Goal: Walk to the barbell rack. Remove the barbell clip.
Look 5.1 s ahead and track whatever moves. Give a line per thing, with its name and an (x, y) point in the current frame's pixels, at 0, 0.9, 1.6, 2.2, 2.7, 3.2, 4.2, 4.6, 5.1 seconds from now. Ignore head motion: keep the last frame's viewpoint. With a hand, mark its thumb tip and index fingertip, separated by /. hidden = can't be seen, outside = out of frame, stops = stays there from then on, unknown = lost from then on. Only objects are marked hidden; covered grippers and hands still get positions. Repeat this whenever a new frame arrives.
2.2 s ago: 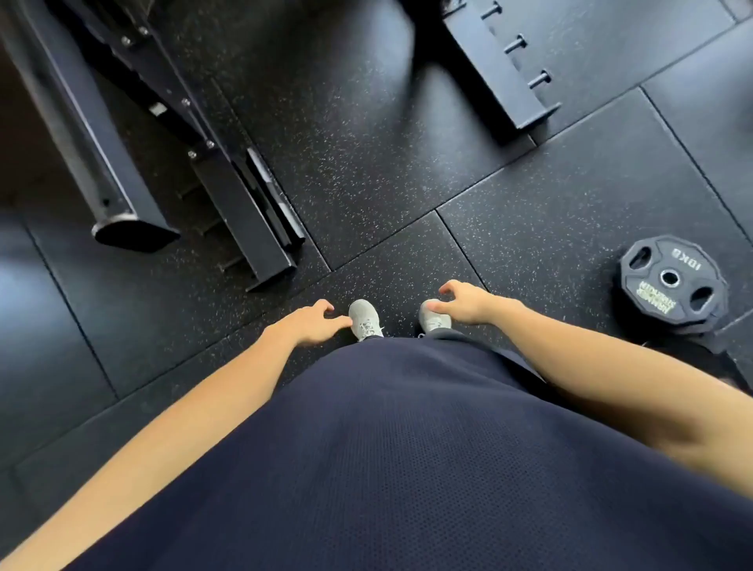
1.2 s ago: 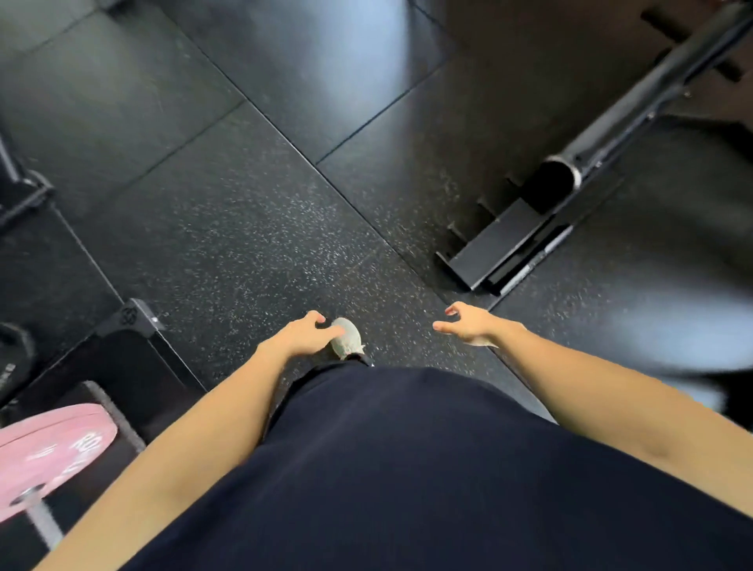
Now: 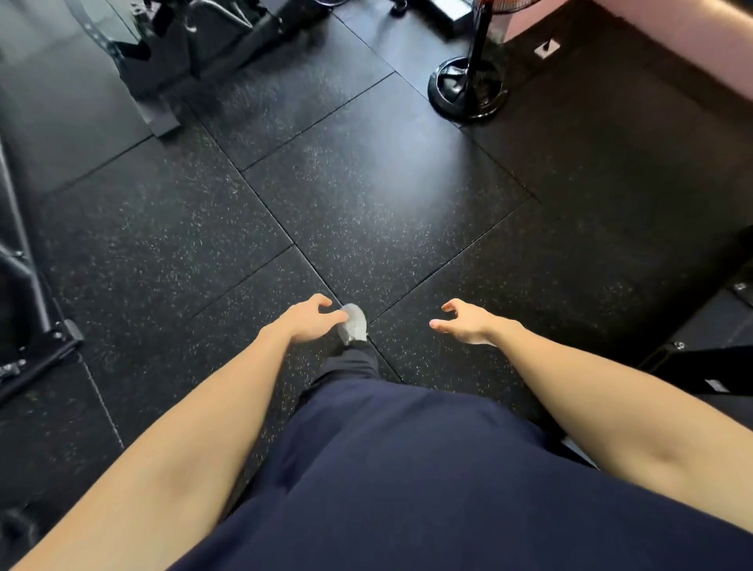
left hand: (347, 314)/(331, 304) (393, 50)/(387, 54) outside (592, 10)/(607, 31) outside outside unknown
right hand: (430, 322)/(445, 308) (440, 87)/(458, 100) (534, 28)/(545, 59) (548, 43)/(542, 87) outside/(725, 52) outside unknown

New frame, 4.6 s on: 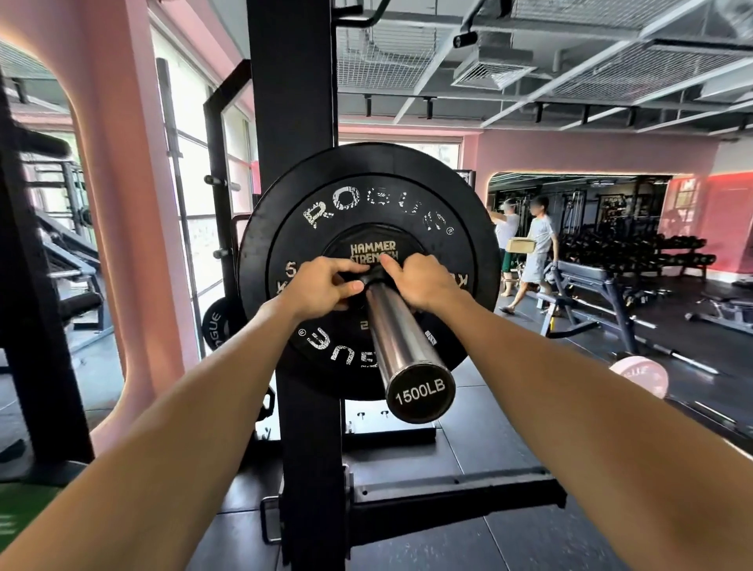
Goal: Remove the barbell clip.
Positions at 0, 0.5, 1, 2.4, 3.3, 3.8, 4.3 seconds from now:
black barbell clip: (376, 279) (380, 282) (401, 314) outside (622, 403) (549, 439) (530, 465)
left hand: (360, 286)/(367, 268) (358, 294)/(366, 282) (366, 317)/(371, 307) (724, 444)/(722, 431) (592, 392)/(590, 391) (534, 433)/(535, 433) (519, 454)/(521, 456)
right hand: (386, 255)/(404, 285) (427, 272)/(423, 286) (442, 313)/(439, 344) outside (633, 399)/(633, 408) (564, 439)/(565, 445) (546, 463)/(549, 467)

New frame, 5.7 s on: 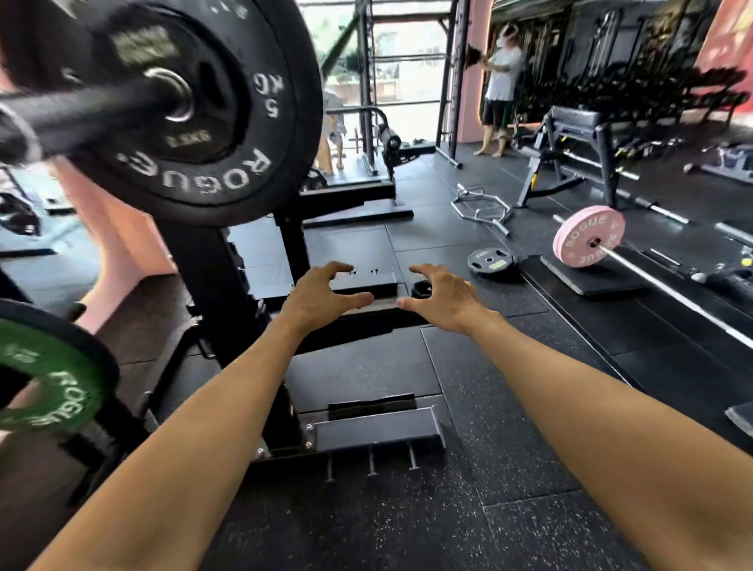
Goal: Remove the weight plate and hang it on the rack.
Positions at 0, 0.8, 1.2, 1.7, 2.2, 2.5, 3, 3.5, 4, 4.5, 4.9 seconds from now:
small black Hammer Strength 2.5 kg plate: (168, 94) (168, 94) (168, 94) (186, 96) (174, 99) (140, 110) (46, 141) outside outside outside outside
left hand: (370, 295)/(350, 268) (19, 219)/(3, 157) (30, 117)/(14, 78) (138, 97)/(104, 74) (112, 106)/(87, 72) (62, 110)/(32, 72) outside outside outside outside outside
right hand: (393, 299)/(406, 266) (116, 204)/(147, 144) (168, 106)/(192, 69) (214, 85)/(228, 59) (210, 88)/(215, 60) (179, 81)/(182, 58) (90, 81)/(107, 66) outside outside outside outside

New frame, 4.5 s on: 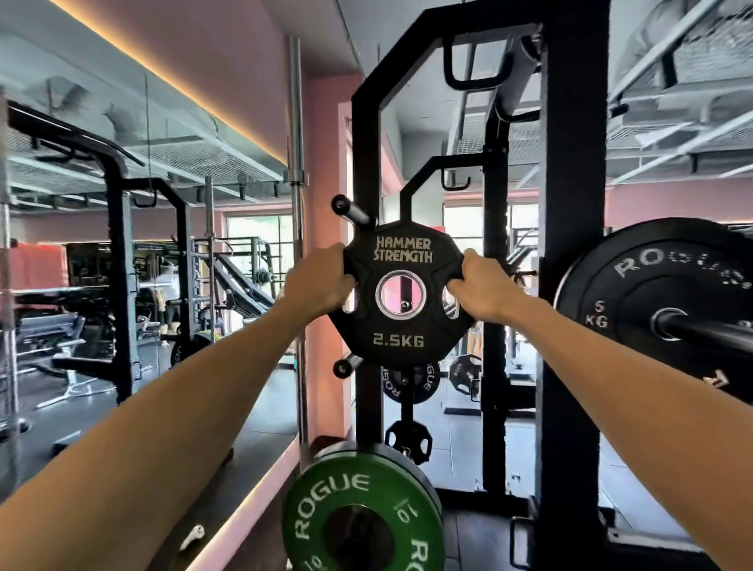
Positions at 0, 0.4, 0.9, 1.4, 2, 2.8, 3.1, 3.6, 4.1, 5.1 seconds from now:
small black Hammer Strength 2.5 kg plate: (401, 293) (345, 274) (332, 218) (341, 204) (359, 218) stops
left hand: (345, 275)/(340, 266) (300, 256)/(298, 244) (294, 203)/(293, 195) (309, 192)/(309, 185) (336, 209)/(330, 205) (338, 230)/(332, 216) (340, 248)/(332, 233) (351, 266)/(341, 242) (368, 291)/(343, 258) (646, 334)/(560, 277)
right hand: (451, 279)/(458, 273) (387, 260)/(393, 255) (372, 206)/(374, 210) (376, 195)/(378, 200) (385, 208)/(390, 205) (390, 240)/(398, 218) (382, 253)/(401, 230) (386, 273)/(403, 242) (413, 294)/(425, 259) (732, 337)/(709, 281)

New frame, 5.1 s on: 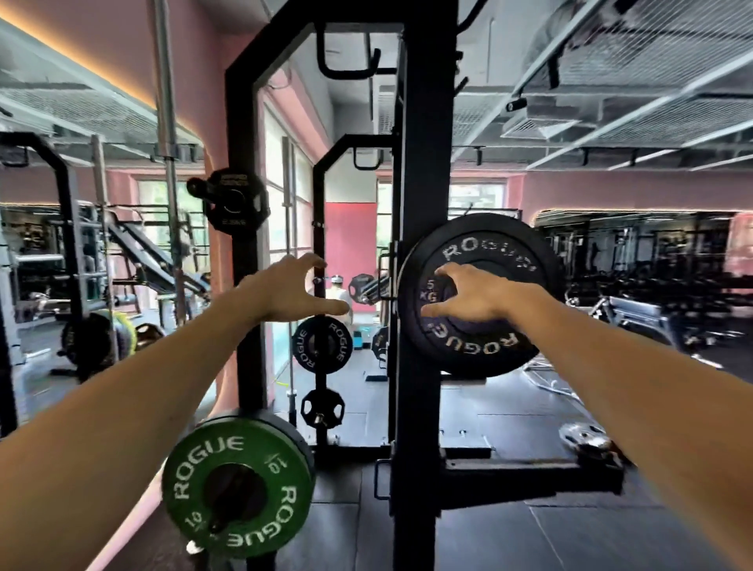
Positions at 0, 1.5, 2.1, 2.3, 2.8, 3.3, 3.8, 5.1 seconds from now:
large black Rogue 5 kg plate: (480, 294) (467, 300) (470, 302) (474, 307) (500, 322) (504, 352) (377, 331) (193, 330)
left hand: (358, 309)/(332, 265) (458, 278)/(414, 245) (457, 277)/(416, 250) (460, 280)/(418, 250) (484, 292)/(427, 250) (491, 314)/(412, 268) (307, 284)/(238, 216) (120, 289)/(111, 258)
right hand: (425, 310)/(440, 269) (519, 279)/(548, 239) (522, 276)/(550, 253) (533, 279)/(560, 255) (586, 291)/(616, 257) (610, 312)/(639, 269) (449, 292)/(505, 246) (214, 295)/(278, 264)

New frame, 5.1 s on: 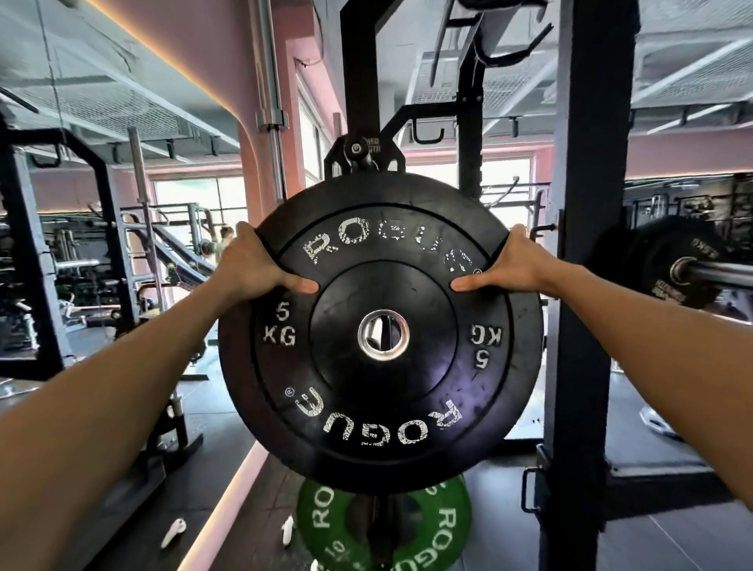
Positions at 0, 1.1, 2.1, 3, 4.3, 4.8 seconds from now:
large black Rogue 5 kg plate: (382, 334) (372, 329) (373, 318) stops
left hand: (317, 286)/(274, 247) (333, 304)/(297, 279) (332, 311)/(298, 273) (386, 319)/(342, 296) outside outside/(737, 258)
right hand: (452, 286)/(503, 239) (411, 304)/(446, 276) (412, 295)/(444, 265) (463, 315)/(461, 269) outside outside

